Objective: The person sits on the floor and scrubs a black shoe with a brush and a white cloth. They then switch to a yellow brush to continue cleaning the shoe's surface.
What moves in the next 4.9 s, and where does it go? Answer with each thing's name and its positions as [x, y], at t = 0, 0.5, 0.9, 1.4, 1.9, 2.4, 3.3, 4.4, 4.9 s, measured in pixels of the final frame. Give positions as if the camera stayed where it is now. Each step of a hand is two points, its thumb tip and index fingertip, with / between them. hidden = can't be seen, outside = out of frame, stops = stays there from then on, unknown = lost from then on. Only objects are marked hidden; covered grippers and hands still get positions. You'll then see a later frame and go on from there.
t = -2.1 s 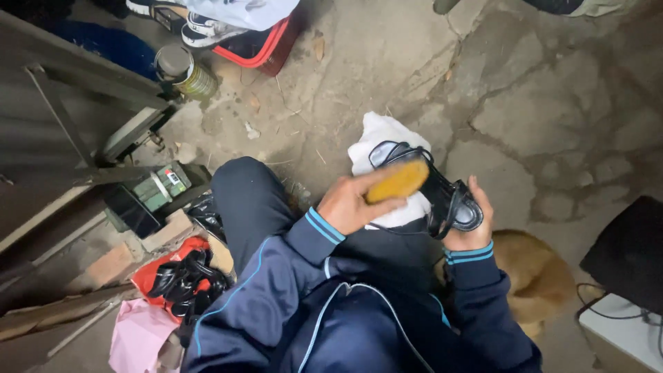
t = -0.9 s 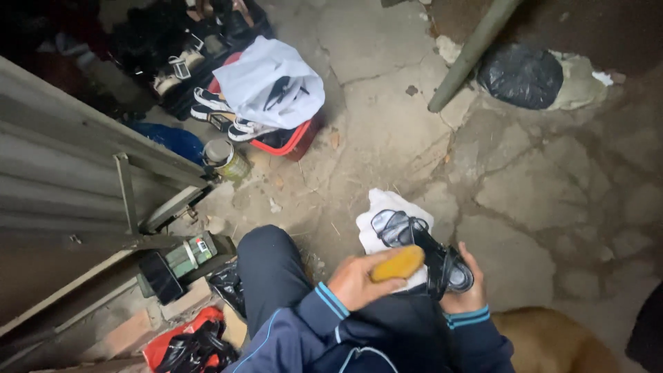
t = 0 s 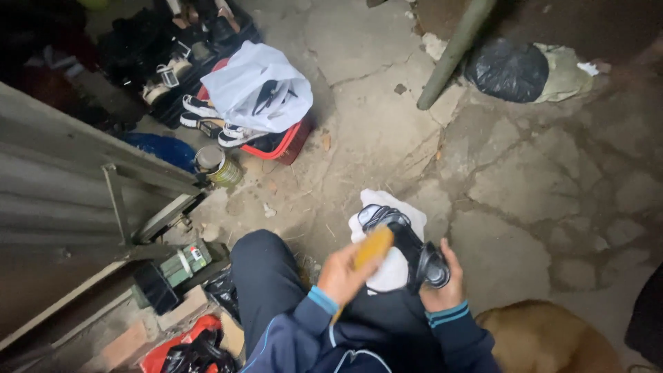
black strappy sandal: [407, 243] [404, 246] [402, 250] [398, 242] [400, 245] [401, 240] [397, 230] [409, 238] [410, 277]
yellow shoe brush: [372, 249] [367, 252] [368, 246] [385, 268] [375, 220] [361, 221] [384, 239] [399, 296] [391, 320]
left hand: [382, 261]/[375, 233] [375, 264]/[366, 236] [377, 260]/[366, 231] [392, 280]/[387, 251] [385, 242]/[377, 210] [373, 240]/[365, 216] [402, 263]/[391, 232] [410, 317]/[399, 268] [403, 348]/[393, 294]
right hand: [437, 245]/[436, 237] [434, 251]/[436, 246] [454, 277]/[422, 256] [428, 274]/[426, 248] [440, 257]/[414, 245] [443, 242]/[415, 240] [447, 225]/[416, 229] [478, 259]/[447, 246] [483, 316]/[447, 288]

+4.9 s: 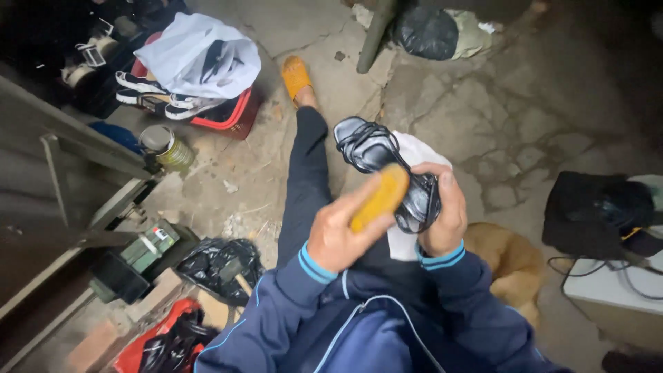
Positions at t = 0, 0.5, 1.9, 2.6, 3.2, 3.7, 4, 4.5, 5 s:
black strappy sandal: [387, 168] [373, 174] [368, 167] [398, 172] [396, 163] [399, 157] [394, 164] [399, 174] [402, 161]
yellow shoe brush: [379, 198] [364, 203] [354, 166] [365, 161] [364, 144] [369, 162] [362, 164] [329, 174] [294, 184]
left hand: [392, 219]/[378, 175] [376, 220]/[365, 178] [358, 182]/[350, 155] [364, 168]/[356, 152] [368, 159]/[364, 139] [372, 178]/[369, 150] [370, 179]/[365, 154] [349, 182]/[328, 164] [319, 197]/[311, 181]
right hand: [448, 177]/[417, 170] [428, 175]/[400, 174] [411, 163]/[388, 167] [435, 176]/[412, 178] [422, 168]/[405, 169] [412, 163]/[401, 160] [412, 169]/[401, 168] [434, 170]/[410, 175] [449, 165]/[421, 163]

